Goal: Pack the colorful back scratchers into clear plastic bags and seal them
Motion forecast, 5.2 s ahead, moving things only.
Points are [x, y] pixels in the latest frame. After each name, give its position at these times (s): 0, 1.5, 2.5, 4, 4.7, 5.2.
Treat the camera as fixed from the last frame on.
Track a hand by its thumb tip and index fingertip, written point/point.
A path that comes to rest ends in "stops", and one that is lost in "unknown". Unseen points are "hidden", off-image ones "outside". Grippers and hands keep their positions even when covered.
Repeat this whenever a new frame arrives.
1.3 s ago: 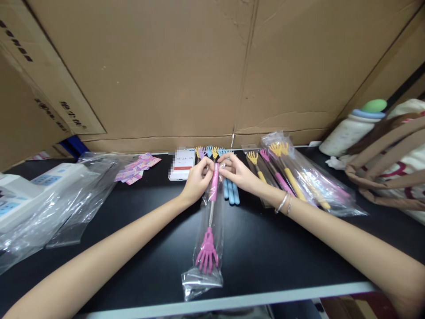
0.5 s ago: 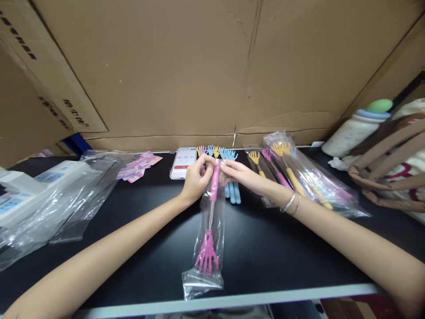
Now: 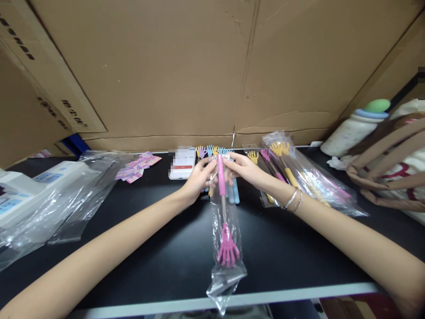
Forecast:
left hand: [218, 159]/[218, 160] [219, 163]/[218, 170] [219, 159]/[217, 166] [221, 164]/[218, 166] [225, 163]/[221, 167] [222, 161]/[218, 163]

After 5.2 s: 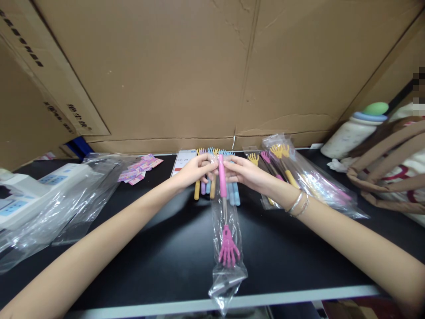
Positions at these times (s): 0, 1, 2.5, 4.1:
pink back scratcher in clear bag: [226, 220] [217, 154] [219, 201] [219, 202]
left hand: [223, 164]/[218, 165] [215, 120]/[206, 122] [215, 224]/[214, 226] [215, 225]/[214, 227]
right hand: [221, 163]/[218, 164] [216, 116]/[223, 107] [231, 221]/[224, 228] [232, 221]/[222, 228]

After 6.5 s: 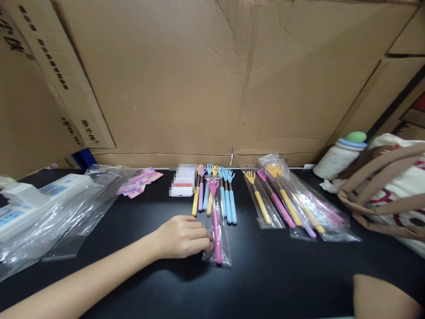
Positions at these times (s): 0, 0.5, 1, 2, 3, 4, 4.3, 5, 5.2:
pink back scratcher in clear bag: [216, 220] [216, 220] [211, 219] [214, 219] [214, 208] [270, 192] [269, 193] stops

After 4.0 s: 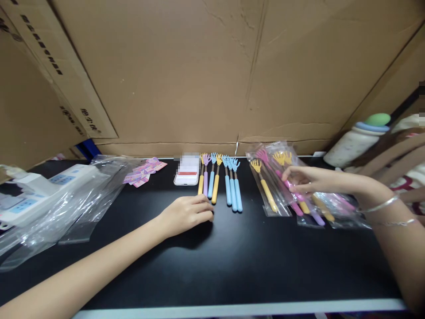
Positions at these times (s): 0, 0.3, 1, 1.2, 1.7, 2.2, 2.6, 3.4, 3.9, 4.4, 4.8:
empty clear plastic bag: hidden hidden hidden hidden hidden hidden [72, 191] [67, 188] [96, 160] [169, 212] [170, 211]
left hand: [211, 214]/[210, 218] [211, 214]/[211, 218] [214, 219]/[214, 221] [213, 219]/[214, 221] [167, 167]/[169, 167] [118, 172]/[115, 166] [115, 170]/[111, 166] [108, 156]/[100, 158] [117, 135]/[117, 131] [222, 228]/[225, 230] [219, 227]/[223, 226]

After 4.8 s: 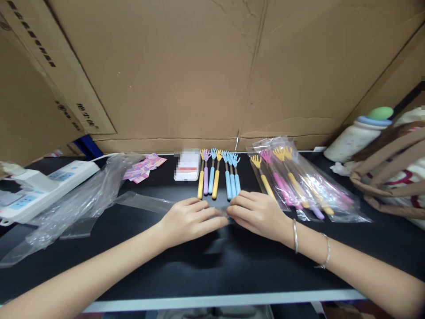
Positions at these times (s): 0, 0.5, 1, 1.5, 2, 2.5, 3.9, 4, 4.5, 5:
empty clear plastic bag: [171, 206] [179, 204] [184, 203] [184, 203] [215, 191] [239, 169] [229, 167] [229, 167] [224, 156] [218, 198]
left hand: [220, 221]/[224, 220] [216, 217]/[220, 204] [212, 212]/[215, 193] [212, 210]/[216, 195] [205, 199]/[214, 192] [200, 194]/[211, 186] [199, 181]/[199, 178] [198, 180]/[196, 177] [181, 170]/[183, 169] [207, 203]/[214, 207]
right hand: [231, 213]/[230, 213] [239, 202]/[235, 207] [242, 198]/[240, 202] [236, 203]/[233, 201] [264, 169]/[262, 169] [288, 143]/[291, 142] [284, 147]/[284, 146] [283, 148]/[283, 147] [272, 154]/[276, 148] [240, 192]/[233, 189]

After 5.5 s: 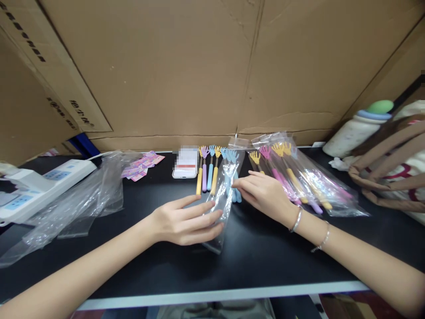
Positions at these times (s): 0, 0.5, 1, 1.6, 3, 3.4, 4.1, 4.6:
empty clear plastic bag: [225, 193] [215, 194] [211, 192] stops
blue back scratcher: [236, 175] [236, 175] [238, 177] [245, 182] stops
left hand: [210, 226]/[220, 230] [213, 219]/[224, 221] [209, 211]/[219, 212] [210, 211]/[220, 211] [209, 207]/[214, 208] [212, 207]/[209, 208] [209, 205]/[208, 209] [210, 203]/[209, 206]
right hand: [240, 187]/[233, 189] [240, 189]/[226, 184] [241, 186]/[239, 187] [241, 187]/[240, 185] [243, 188]/[242, 185] stops

